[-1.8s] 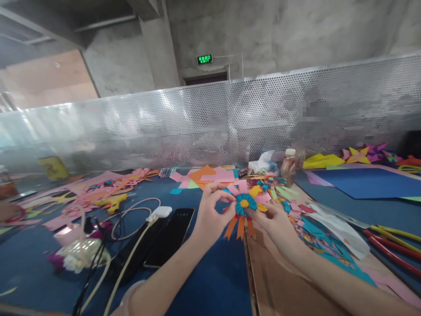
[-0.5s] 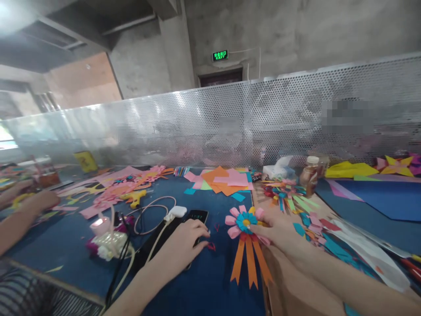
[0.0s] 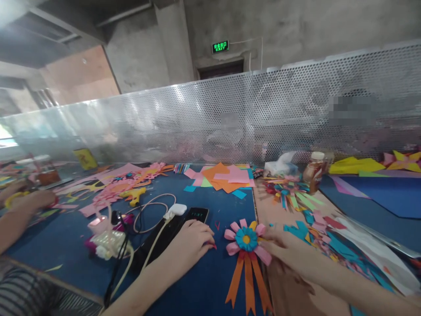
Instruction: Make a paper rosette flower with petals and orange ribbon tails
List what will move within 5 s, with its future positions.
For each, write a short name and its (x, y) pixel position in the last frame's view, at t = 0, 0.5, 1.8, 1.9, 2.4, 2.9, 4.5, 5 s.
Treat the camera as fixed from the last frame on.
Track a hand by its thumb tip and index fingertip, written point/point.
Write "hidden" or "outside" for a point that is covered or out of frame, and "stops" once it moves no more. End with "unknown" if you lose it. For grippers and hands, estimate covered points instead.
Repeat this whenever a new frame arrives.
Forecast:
paper rosette with orange tails: (247, 240) (246, 242) (230, 249) stops
yellow hot glue gun: (134, 195) (134, 195) (119, 191) (129, 189) (158, 184) (220, 175) (218, 209) hidden
thin red paper loop: (214, 246) hidden hidden hidden (82, 195) (142, 186) (152, 182) (150, 180)
left hand: (213, 243)/(216, 248) (225, 229)/(229, 234) (65, 203)/(71, 199) (73, 199)/(71, 191) (103, 188)/(96, 173) (149, 185)/(151, 168) (158, 184)/(161, 165) (154, 186)/(159, 165)
right hand: (258, 241)/(258, 250) (242, 233)/(244, 240) (125, 191)/(131, 187) (131, 184)/(137, 183) unknown

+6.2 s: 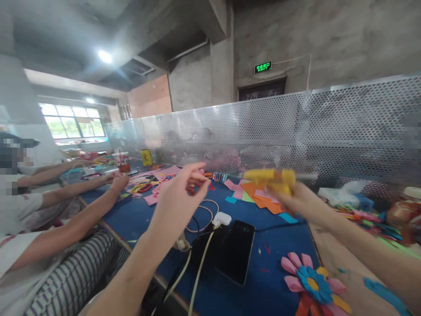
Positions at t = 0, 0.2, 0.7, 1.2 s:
yellow hot glue gun: (272, 179) (232, 165) hidden hidden
thin red paper loop: (205, 178) (209, 179) (218, 183) (227, 187)
left hand: (205, 183)/(205, 166) (174, 175)/(169, 154) (179, 189)/(177, 174) (224, 190)/(224, 180)
right hand: (263, 190)/(261, 191) (231, 171)/(230, 175) unknown

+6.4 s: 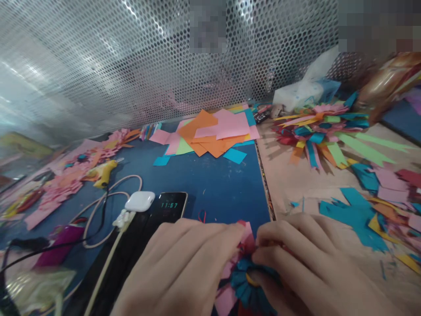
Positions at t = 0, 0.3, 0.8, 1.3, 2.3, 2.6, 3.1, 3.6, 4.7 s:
thin red paper loop: (242, 225) (243, 229) (243, 234) (244, 238) hidden hidden (241, 241) (239, 243) (240, 252)
left hand: (222, 252)/(245, 231) (226, 254)/(248, 244) (231, 258)/(241, 252) (234, 241)/(242, 241) (239, 242)/(244, 246) (237, 244)/(246, 242) (235, 241)/(238, 249) (230, 234)/(238, 237) (198, 207)/(200, 213)
right hand: (261, 252)/(256, 259) (262, 255)/(256, 259) (262, 250)/(254, 255) (255, 242)/(253, 250) (265, 265)/(253, 264) (261, 256)/(255, 259) (257, 258)/(254, 259) (261, 259)/(256, 267) (270, 260)/(260, 274)

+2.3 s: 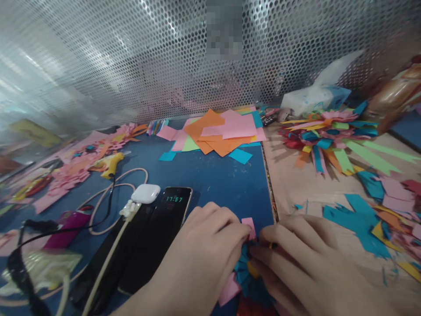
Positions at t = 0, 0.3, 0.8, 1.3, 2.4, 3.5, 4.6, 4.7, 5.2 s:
thin red paper loop: hidden hidden (246, 237) (245, 239) (246, 247) hidden hidden hidden hidden
thin red paper loop: hidden hidden hidden hidden (208, 213) (259, 295) (285, 288) (289, 290) (280, 302)
left hand: (243, 239)/(248, 244) (241, 240)/(249, 240) (239, 237)/(241, 246) (235, 230)/(242, 234) (204, 203)/(204, 209) (238, 276)/(253, 306) unknown
right hand: (269, 261)/(255, 261) (265, 252)/(258, 257) (261, 254)/(256, 257) (264, 257)/(258, 264) (275, 256)/(265, 269) (259, 312)/(263, 299) unknown

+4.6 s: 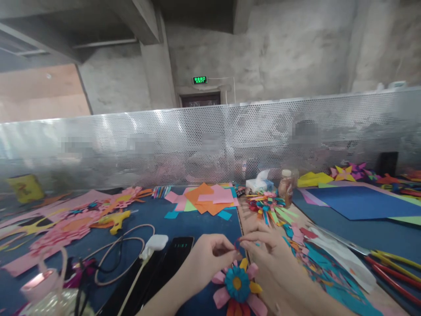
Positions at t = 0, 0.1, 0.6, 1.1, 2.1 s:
thin red paper loop: (237, 245) (239, 245) (238, 255) (235, 253) (237, 250)
left hand: (240, 253)/(236, 258) (240, 255)/(236, 260) (240, 258)/(237, 263) (238, 264)/(239, 266) (241, 258)/(238, 256)
right hand: (243, 240)/(239, 244) (243, 241)/(240, 248) (243, 249)/(239, 240) (240, 252)/(235, 254) (242, 255)/(239, 250)

